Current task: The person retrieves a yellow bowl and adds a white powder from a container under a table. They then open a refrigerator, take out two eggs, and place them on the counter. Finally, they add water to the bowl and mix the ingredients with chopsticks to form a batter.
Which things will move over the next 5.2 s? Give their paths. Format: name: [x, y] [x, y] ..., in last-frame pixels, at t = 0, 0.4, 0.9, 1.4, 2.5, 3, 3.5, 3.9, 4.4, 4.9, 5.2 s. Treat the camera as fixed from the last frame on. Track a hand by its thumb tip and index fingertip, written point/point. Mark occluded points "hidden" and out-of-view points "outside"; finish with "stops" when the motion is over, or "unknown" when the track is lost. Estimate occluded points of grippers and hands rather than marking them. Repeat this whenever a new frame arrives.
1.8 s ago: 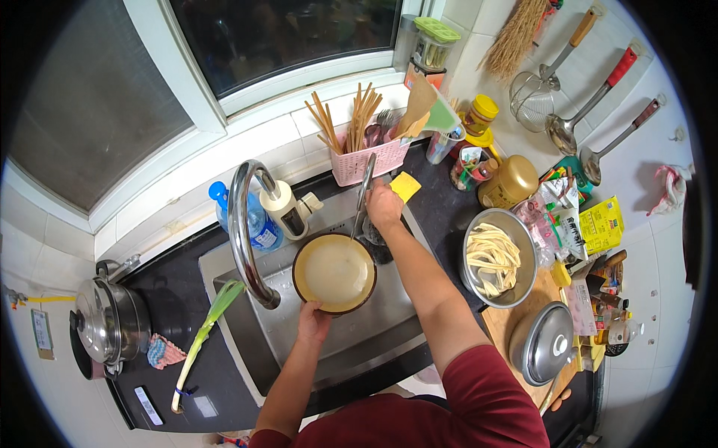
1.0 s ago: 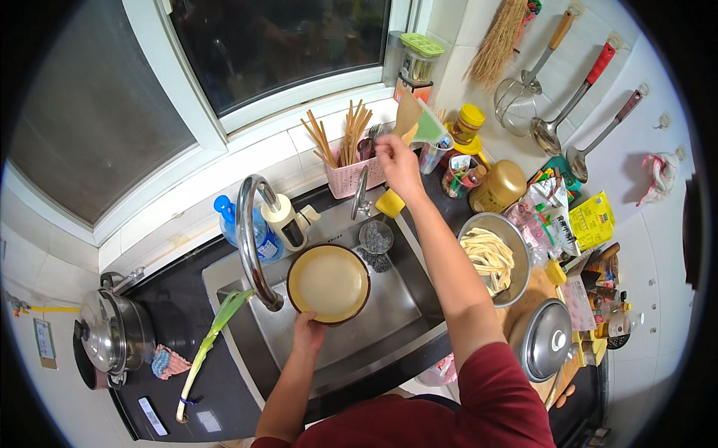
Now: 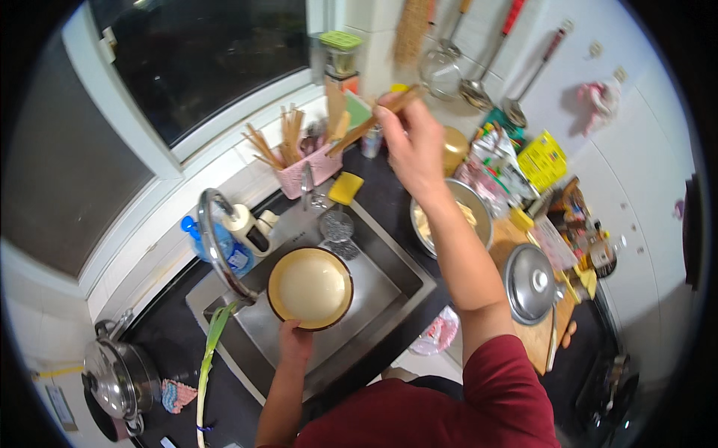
yellow bowl with brown rim: [310, 288] [357, 294] [489, 333] [537, 353] [564, 364] [564, 382] [562, 393] [567, 391] [572, 372] [571, 356] [571, 352]
pair of wooden chopsticks: [371, 121] [549, 332] [563, 345] [559, 334] [589, 394] [580, 414] [575, 416] [585, 419] [584, 406] [592, 388] [587, 388]
left hand: [297, 321]/[298, 302] [332, 324]/[338, 302] [468, 360]/[474, 331] [522, 376]/[522, 351] [555, 368]/[556, 360] [557, 384]/[557, 377] [555, 395]/[557, 387] [559, 395]/[562, 385] [562, 375]/[565, 366] [562, 360]/[562, 350] [563, 358]/[562, 345]
right hand: [382, 112]/[386, 106] [558, 334]/[559, 329] [567, 340]/[572, 340] [555, 341]/[563, 332] [596, 387]/[587, 388] [582, 414]/[583, 410] [578, 416]/[577, 413] [585, 422]/[586, 419] [589, 408]/[587, 405] [598, 391]/[595, 387] [594, 388]/[590, 386]

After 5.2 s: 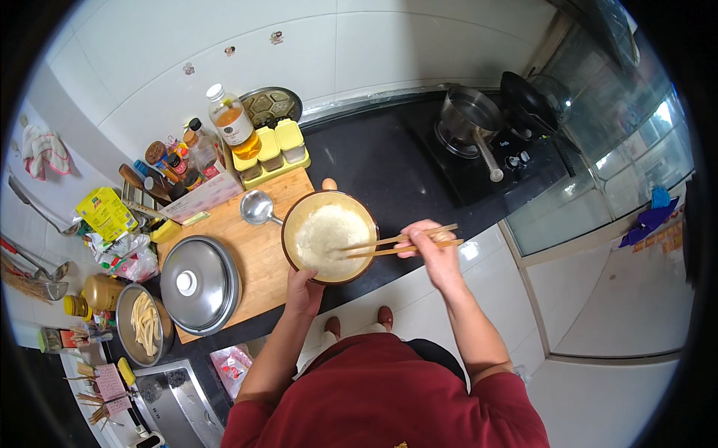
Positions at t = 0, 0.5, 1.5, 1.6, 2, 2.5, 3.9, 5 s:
yellow bowl with brown rim: [330, 237] [341, 237] [340, 229] [342, 230] [341, 230] [346, 232] [353, 236] [340, 230]
pair of wooden chopsticks: [399, 243] [403, 216] [413, 216] [400, 225] [400, 228] [401, 220] [416, 203] [417, 204]
left hand: [314, 270]/[314, 245] [323, 269]/[325, 245] [325, 265]/[325, 240] [326, 264]/[326, 240] [326, 264]/[327, 239] [329, 265]/[330, 241] [334, 270]/[335, 245] [324, 264]/[325, 240]
right hand: [414, 228]/[404, 232] [419, 203]/[409, 205] [422, 207]/[415, 209] [407, 213]/[400, 215] [410, 215]/[402, 217] [413, 208]/[404, 212] [425, 193]/[417, 197] [425, 193]/[418, 199]

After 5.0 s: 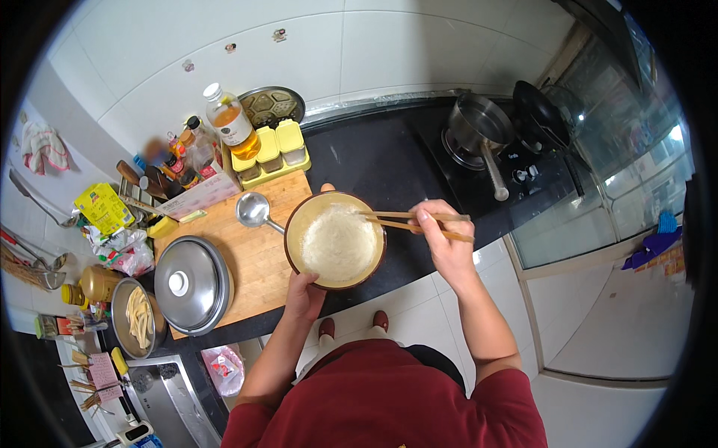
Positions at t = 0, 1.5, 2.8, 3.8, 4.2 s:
pair of wooden chopsticks: [414, 223] [409, 221] [413, 229] [413, 234] [402, 247]
right hand: [423, 213]/[415, 217] [424, 207]/[413, 213] [428, 221]/[420, 224] [430, 220]/[420, 220] [419, 226]/[411, 234]

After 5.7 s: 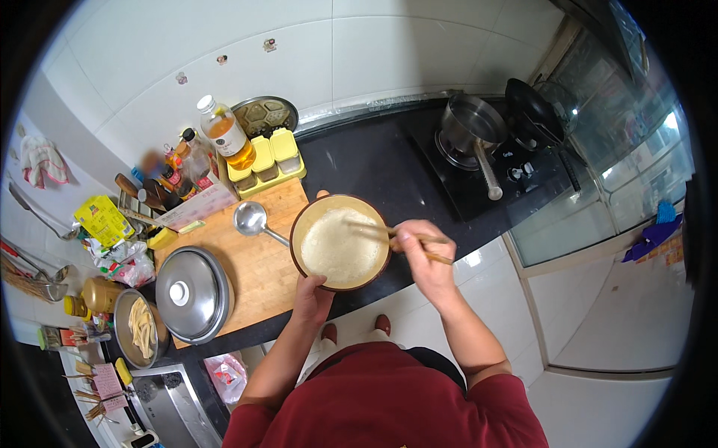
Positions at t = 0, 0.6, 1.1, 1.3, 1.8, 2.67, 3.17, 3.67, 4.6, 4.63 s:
pair of wooden chopsticks: [399, 236] [410, 225] [388, 244] [407, 228] [404, 236] [404, 219] [393, 222] [398, 228] [423, 240] [432, 231]
right hand: [406, 232]/[400, 235] [424, 211]/[415, 216] [406, 221]/[398, 227] [420, 213]/[412, 218] [422, 216]/[415, 222] [417, 209]/[408, 214] [420, 208]/[411, 213] [417, 215]/[408, 221] [443, 216]/[435, 222] [439, 216]/[432, 221]

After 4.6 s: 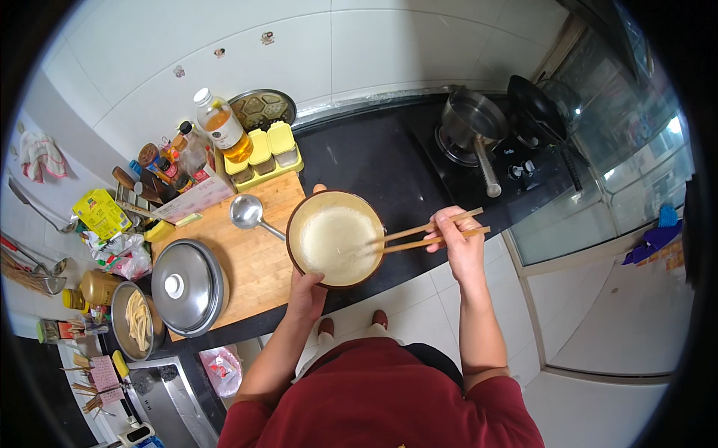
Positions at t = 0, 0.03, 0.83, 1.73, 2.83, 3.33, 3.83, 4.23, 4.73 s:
yellow bowl with brown rim: [335, 239] [340, 240] [345, 236] [338, 232] [341, 234] [352, 237] [348, 239] [346, 238] [358, 244]
pair of wooden chopsticks: [420, 236] [429, 227] [412, 226] [412, 236] [432, 234] [416, 225] [406, 245] [419, 250] [442, 238]
left hand: [324, 275]/[321, 246] [325, 275]/[322, 246] [327, 272]/[326, 243] [322, 270]/[323, 242] [327, 271]/[325, 242] [333, 273]/[332, 244] [332, 275]/[331, 245] [331, 274]/[327, 244] [339, 279]/[336, 248]
right hand: [441, 212]/[432, 218] [436, 212]/[428, 217] [430, 218]/[421, 220] [433, 214]/[423, 220] [443, 218]/[434, 224] [439, 210]/[430, 215] [432, 219]/[424, 225] [439, 223]/[432, 231] [456, 222]/[447, 227]

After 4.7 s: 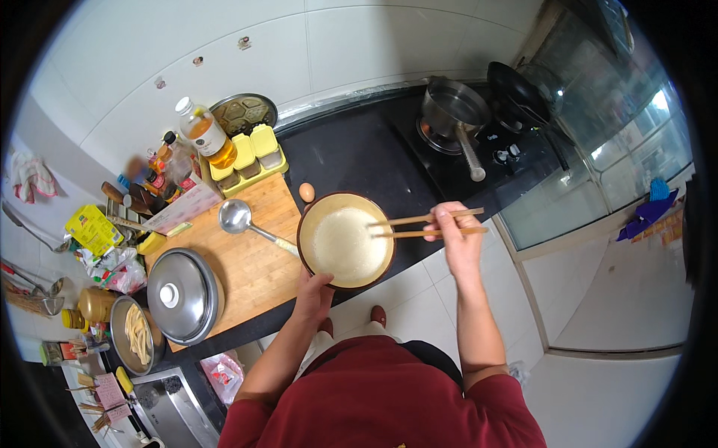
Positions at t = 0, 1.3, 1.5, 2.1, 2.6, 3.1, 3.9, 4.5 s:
yellow bowl with brown rim: [346, 240] [362, 267] [372, 273] [431, 307] [445, 322] [441, 328] [416, 315] [419, 311]
pair of wooden chopsticks: [427, 226] [413, 292] [419, 303] [521, 348] [529, 368] [519, 376] [482, 344] [481, 337]
left hand: [329, 275]/[324, 246] [329, 290]/[347, 266] [340, 297]/[353, 271] [402, 335]/[405, 300] [418, 352]/[422, 319] [414, 356]/[415, 322] [387, 344]/[391, 312] [389, 340]/[392, 306]
right hand: [440, 209]/[431, 214] [416, 298]/[414, 291] [434, 298]/[425, 296] [526, 346]/[519, 348] [540, 364]/[531, 365] [533, 369]/[524, 371] [500, 338]/[493, 335] [503, 330]/[494, 329]

